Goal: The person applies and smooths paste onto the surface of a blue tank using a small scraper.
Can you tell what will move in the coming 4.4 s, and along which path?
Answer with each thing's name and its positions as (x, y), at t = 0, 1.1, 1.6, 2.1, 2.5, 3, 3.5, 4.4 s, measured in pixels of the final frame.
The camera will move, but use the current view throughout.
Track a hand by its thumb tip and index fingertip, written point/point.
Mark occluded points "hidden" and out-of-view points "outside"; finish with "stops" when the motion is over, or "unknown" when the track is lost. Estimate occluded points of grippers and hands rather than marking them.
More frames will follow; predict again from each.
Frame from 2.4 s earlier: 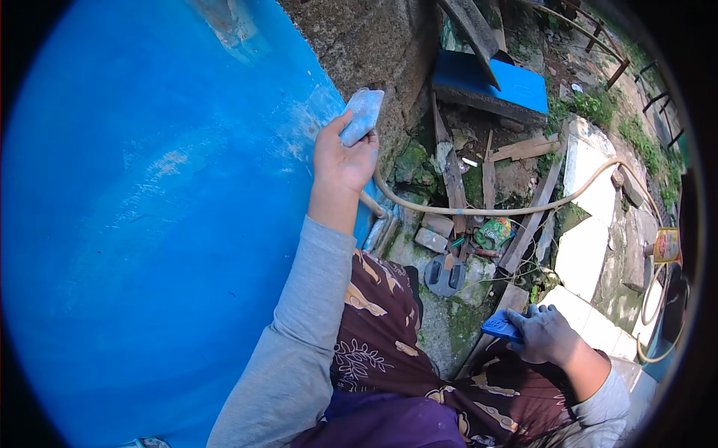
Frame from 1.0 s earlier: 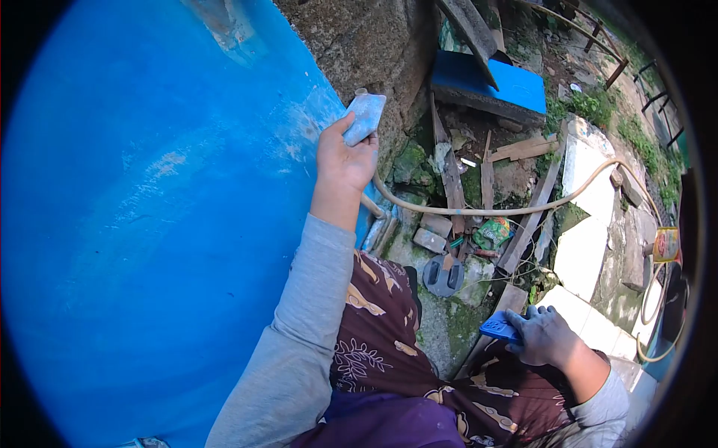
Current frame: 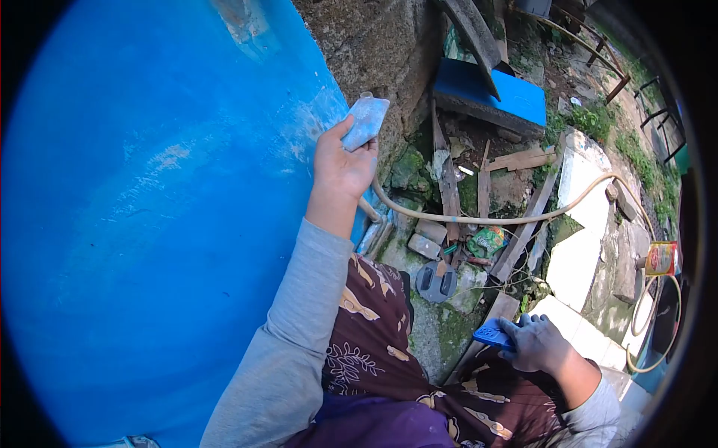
left hand: (346, 119)/(354, 116) (356, 118)/(360, 117) (368, 118)/(369, 117) (358, 125)/(357, 122) (356, 125)/(356, 122) (347, 118)/(355, 114) (359, 115)/(361, 113) (362, 117)/(367, 115)

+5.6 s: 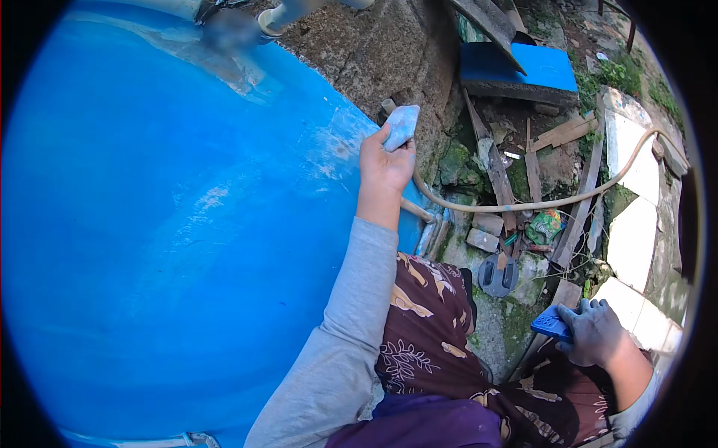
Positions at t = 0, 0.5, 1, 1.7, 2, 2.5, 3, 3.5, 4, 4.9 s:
pale blue flat scraper pad: (401, 127) (396, 124) (370, 116) (395, 130) (393, 130) (379, 117) (362, 116) (395, 130) (380, 117) (376, 122)
dark blue plastic scraper: (552, 325) (552, 326) (553, 321) (560, 333) (562, 337) (566, 331) (566, 325) (567, 322) (565, 318) (565, 314)
left hand: (382, 125)/(389, 120) (377, 125)/(386, 121) (347, 122)/(361, 114) (377, 137)/(390, 130) (370, 127)/(381, 119) (361, 124)/(373, 114) (344, 123)/(356, 109) (372, 133)/(387, 125) (360, 125)/(375, 113) (360, 130)/(375, 116)
right hand: (559, 348)/(566, 309) (562, 349)/(567, 311) (564, 344)/(571, 307) (567, 361)/(578, 322) (569, 366)/(579, 326) (572, 354)/(583, 322) (572, 348)/(582, 316) (573, 341)/(584, 311) (573, 340)/(581, 308) (574, 335)/(582, 305)

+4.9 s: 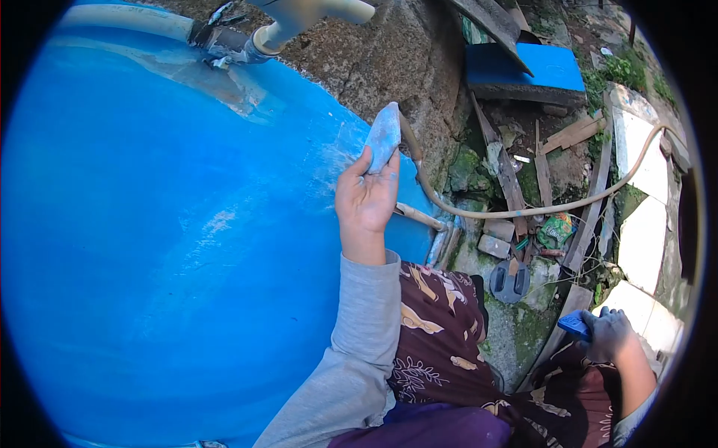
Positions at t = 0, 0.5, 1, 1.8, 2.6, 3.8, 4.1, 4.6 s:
pale blue flat scraper pad: (384, 137) (405, 142) (403, 135) (406, 138) (406, 139) (406, 132) (409, 147) (408, 139)
left hand: (368, 146)/(382, 130) (385, 148)/(401, 139) (384, 139)/(400, 129) (388, 143)/(403, 134) (390, 144)/(403, 135) (393, 138)/(404, 129) (391, 147)/(402, 139) (391, 144)/(403, 137)

